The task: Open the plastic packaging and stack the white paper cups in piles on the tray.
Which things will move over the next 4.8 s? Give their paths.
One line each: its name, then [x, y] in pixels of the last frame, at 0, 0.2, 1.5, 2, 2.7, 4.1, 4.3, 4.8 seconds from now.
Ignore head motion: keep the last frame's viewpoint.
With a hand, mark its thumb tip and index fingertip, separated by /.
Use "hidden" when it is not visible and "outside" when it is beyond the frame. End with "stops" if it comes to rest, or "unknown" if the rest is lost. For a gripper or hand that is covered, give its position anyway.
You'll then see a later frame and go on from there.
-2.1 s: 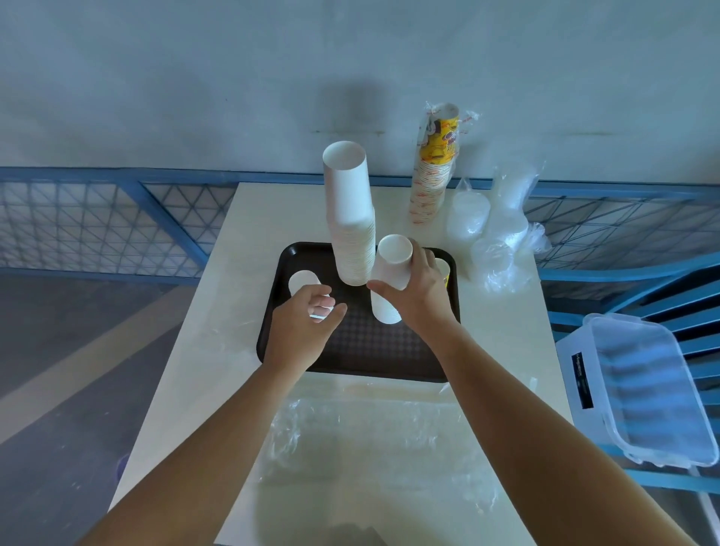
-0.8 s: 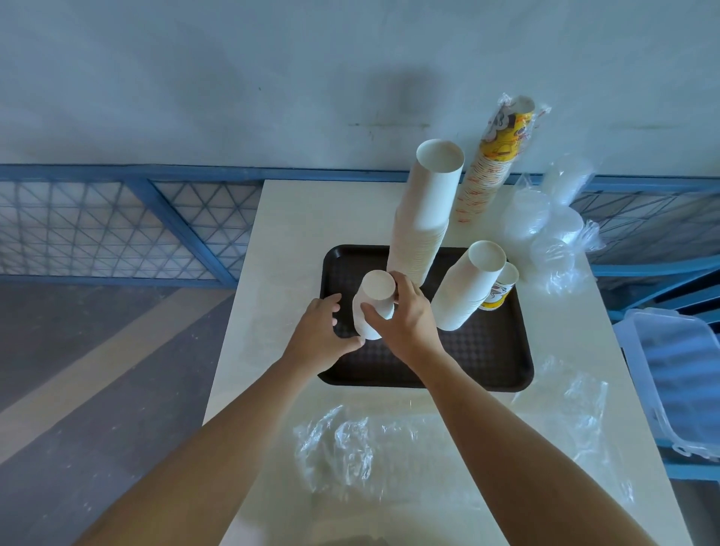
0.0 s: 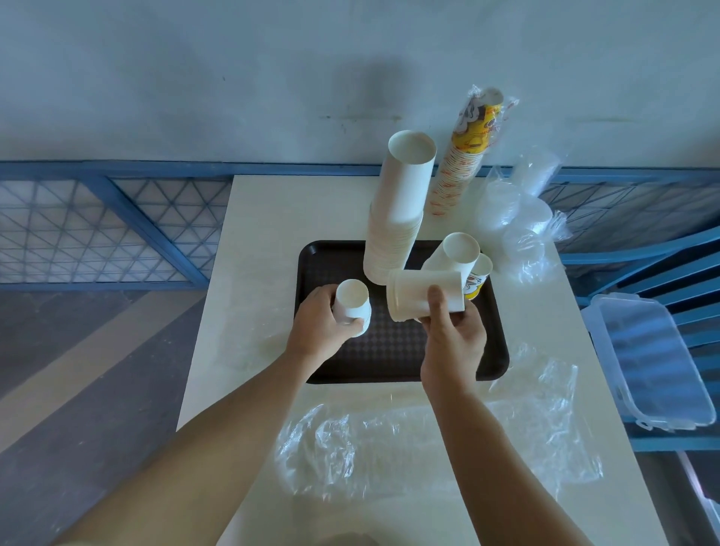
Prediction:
small bunch of white paper cups: [425, 295] [442, 304] [572, 301] [568, 230] [474, 247] hidden hidden hidden
short stack of white paper cups: [352, 306] [353, 304] [408, 309] [408, 309] [408, 309] [352, 310] [362, 312] [497, 305]
left hand: [363, 324]/[346, 292] [363, 320]/[343, 291] [477, 268]/[455, 245] [476, 282]/[448, 248] [419, 294]/[392, 270] [320, 334]/[303, 301] [320, 331]/[303, 298] [378, 298]/[375, 275]
right hand: [434, 288]/[438, 288] [454, 299]/[448, 303] [576, 294]/[568, 293] [567, 222]/[563, 229] [451, 263]/[474, 227] [341, 317]/[360, 290] [357, 309]/[381, 291] [504, 299]/[512, 291]

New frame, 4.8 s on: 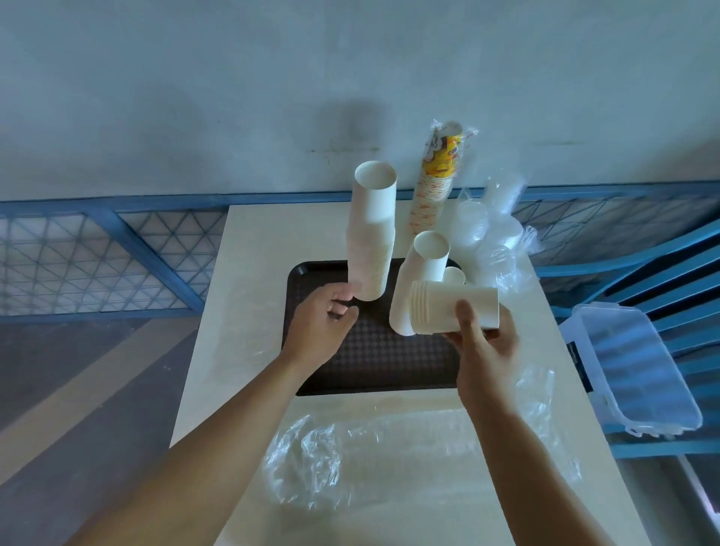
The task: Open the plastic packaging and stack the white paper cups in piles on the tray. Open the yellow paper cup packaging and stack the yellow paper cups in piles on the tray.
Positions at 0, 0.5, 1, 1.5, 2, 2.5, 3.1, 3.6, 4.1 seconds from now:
short stack of white paper cups: [453, 308] [468, 219] [434, 247] [433, 250] hidden hidden hidden hidden hidden
tall stack of yellow paper cups: [436, 179] [436, 179] [436, 179] [436, 179] [436, 179] [436, 179] [443, 175] [434, 177] [471, 145]
clear plastic sleeve with red print: [438, 177] [438, 177] [438, 177] [438, 177] [438, 177] [438, 177] [443, 173] [435, 175] [472, 143]
left hand: [354, 309]/[352, 288] [432, 287]/[411, 255] [423, 301]/[393, 263] [432, 288]/[400, 244] [469, 258]/[451, 234] [511, 165]/[496, 123] [465, 137]/[454, 112] [450, 115]/[440, 99] [452, 153]/[420, 138]
right hand: [462, 304]/[470, 297] [457, 220]/[489, 195] [417, 258]/[443, 223] [423, 263]/[451, 214] [508, 244]/[513, 209] [544, 202]/[543, 170] [459, 163]/[482, 128] [445, 161]/[461, 149] [507, 115]/[524, 113]

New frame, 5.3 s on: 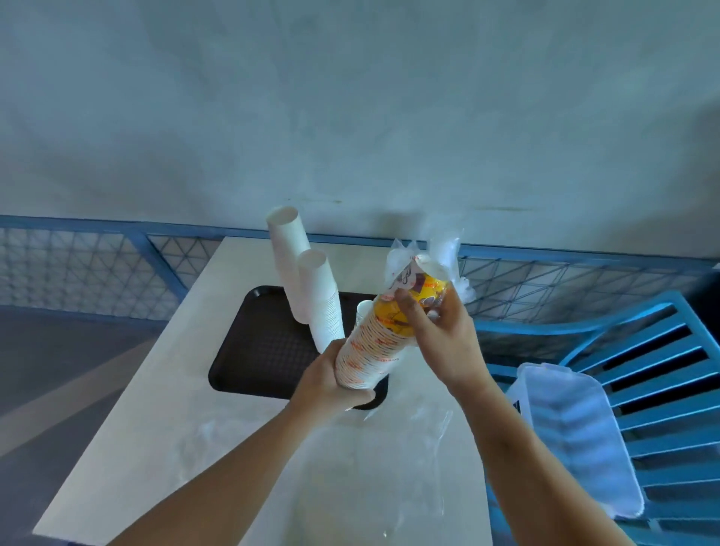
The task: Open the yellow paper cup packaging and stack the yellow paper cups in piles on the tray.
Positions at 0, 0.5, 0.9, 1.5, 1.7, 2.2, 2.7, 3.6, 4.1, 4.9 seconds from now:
tall stack of yellow paper cups: [388, 326] [282, 349] [273, 327] [269, 332] [271, 333] [267, 336] stops
clear plastic sleeve with red print: [389, 324] [283, 346] [272, 324] [268, 328] [270, 329] [268, 330] [268, 330] [262, 325] [262, 326] [257, 318]
left hand: [371, 396]/[359, 349] [261, 418]/[260, 369] [267, 375]/[259, 343] [258, 318]/[259, 290] [249, 292]/[264, 293] [243, 282]/[238, 298] [250, 282]/[254, 282] [240, 286]/[235, 282] [240, 288]/[236, 281] [236, 275]/[228, 277]
right hand: [402, 287]/[409, 289] [277, 303]/[258, 311] [258, 292]/[249, 306] [267, 293]/[277, 298] [266, 292]/[272, 302] [262, 288]/[272, 291] [252, 279]/[259, 293] [262, 285]/[267, 284] [257, 294]/[265, 279] [255, 275]/[260, 280]

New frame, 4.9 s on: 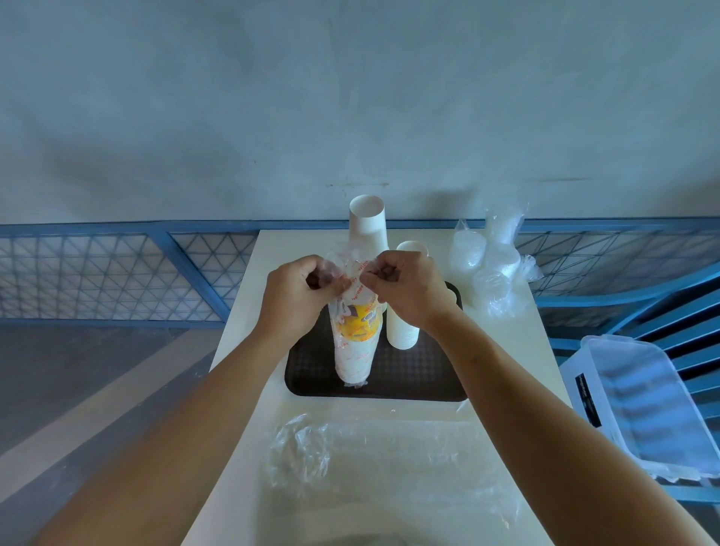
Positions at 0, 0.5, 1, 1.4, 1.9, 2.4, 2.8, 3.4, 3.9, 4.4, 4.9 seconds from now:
clear plastic sleeve with red print: [356, 320] [360, 307] [357, 289] [350, 295] [356, 283] [353, 218] [351, 172] [273, 175] [247, 321] [350, 442] [387, 451]
left hand: [347, 277]/[337, 280] [370, 286]/[354, 283] [366, 259]/[357, 269] [358, 322]/[350, 291] [353, 270]/[346, 284] [356, 289]/[347, 269] [340, 239]/[343, 221] [282, 171]/[263, 134] [196, 218]/[186, 203] [258, 401]/[252, 381] [321, 451]/[289, 432]
right hand: [367, 276]/[373, 281] [365, 268]/[368, 272] [349, 302]/[364, 301] [366, 285]/[367, 305] [350, 309]/[357, 291] [358, 264]/[368, 275] [349, 273]/[358, 240] [342, 262]/[343, 258] [359, 356]/[364, 348] [449, 427]/[449, 428] [475, 425]/[486, 397]

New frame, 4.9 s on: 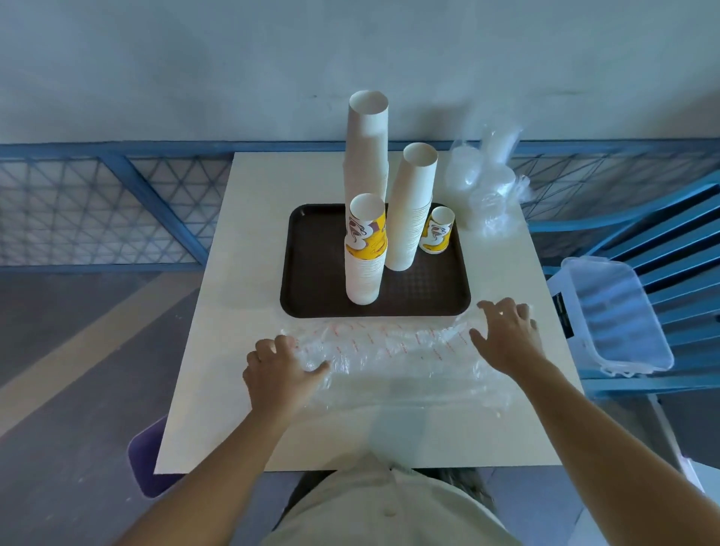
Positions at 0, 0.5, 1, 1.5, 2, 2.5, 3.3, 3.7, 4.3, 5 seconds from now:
small bunch of yellow paper cups: hidden hidden hidden hidden hidden hidden [369, 217] [390, 197] [443, 219] [461, 219]
short stack of yellow paper cups: hidden hidden hidden hidden hidden hidden hidden [366, 244] [365, 231] [349, 199]
left hand: [327, 364]/[292, 349] [349, 359]/[344, 319] [347, 372]/[344, 338] [348, 371]/[346, 335] [351, 373]/[348, 333] [340, 299]/[319, 266] [358, 266]/[329, 223] [366, 260]/[349, 221] [382, 251]/[362, 224] [362, 211]/[339, 195]
right hand: [473, 332]/[483, 308] [378, 356]/[377, 327] [358, 361]/[361, 332] [413, 367]/[416, 337] [462, 371]/[471, 347] [408, 287]/[422, 262] [355, 234]/[379, 215] [377, 202]/[400, 207] [438, 209]/[437, 212] [456, 207]/[454, 211]

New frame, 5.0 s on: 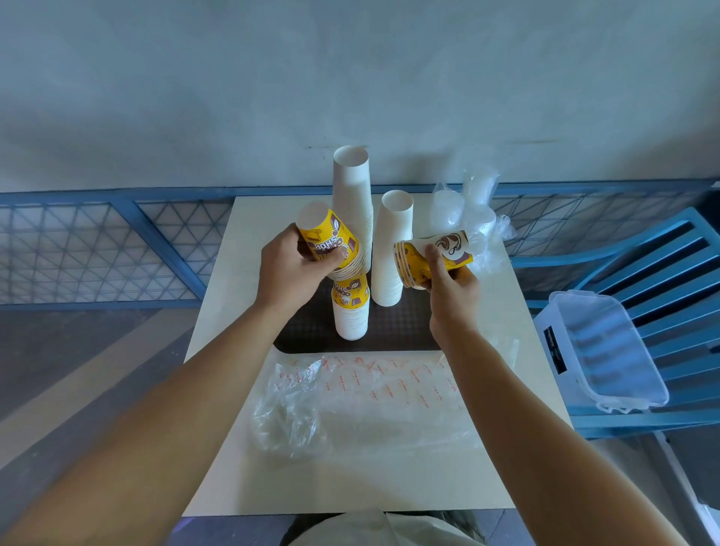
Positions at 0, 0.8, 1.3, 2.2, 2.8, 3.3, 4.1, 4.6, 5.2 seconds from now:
small bunch of yellow paper cups: [434, 258] [534, 255] [553, 234] [488, 217] [447, 225] [429, 249] stops
short stack of yellow paper cups: [331, 241] [432, 231] [452, 237] [420, 260] [424, 275] stops
left hand: [342, 252]/[322, 237] [449, 243]/[425, 229] [482, 236]/[455, 237] [449, 261]/[412, 249] [451, 273]/[418, 260] [439, 282]/[414, 271] [380, 309]/[344, 296] [360, 320]/[328, 293] [354, 320]/[334, 293]
right hand: [429, 248]/[428, 251] [529, 245]/[529, 250] [546, 227]/[545, 233] [484, 213]/[482, 219] [439, 234]/[449, 229] [425, 265]/[431, 245] [438, 286]/[425, 270] [342, 298]/[349, 259] [338, 296]/[353, 268]

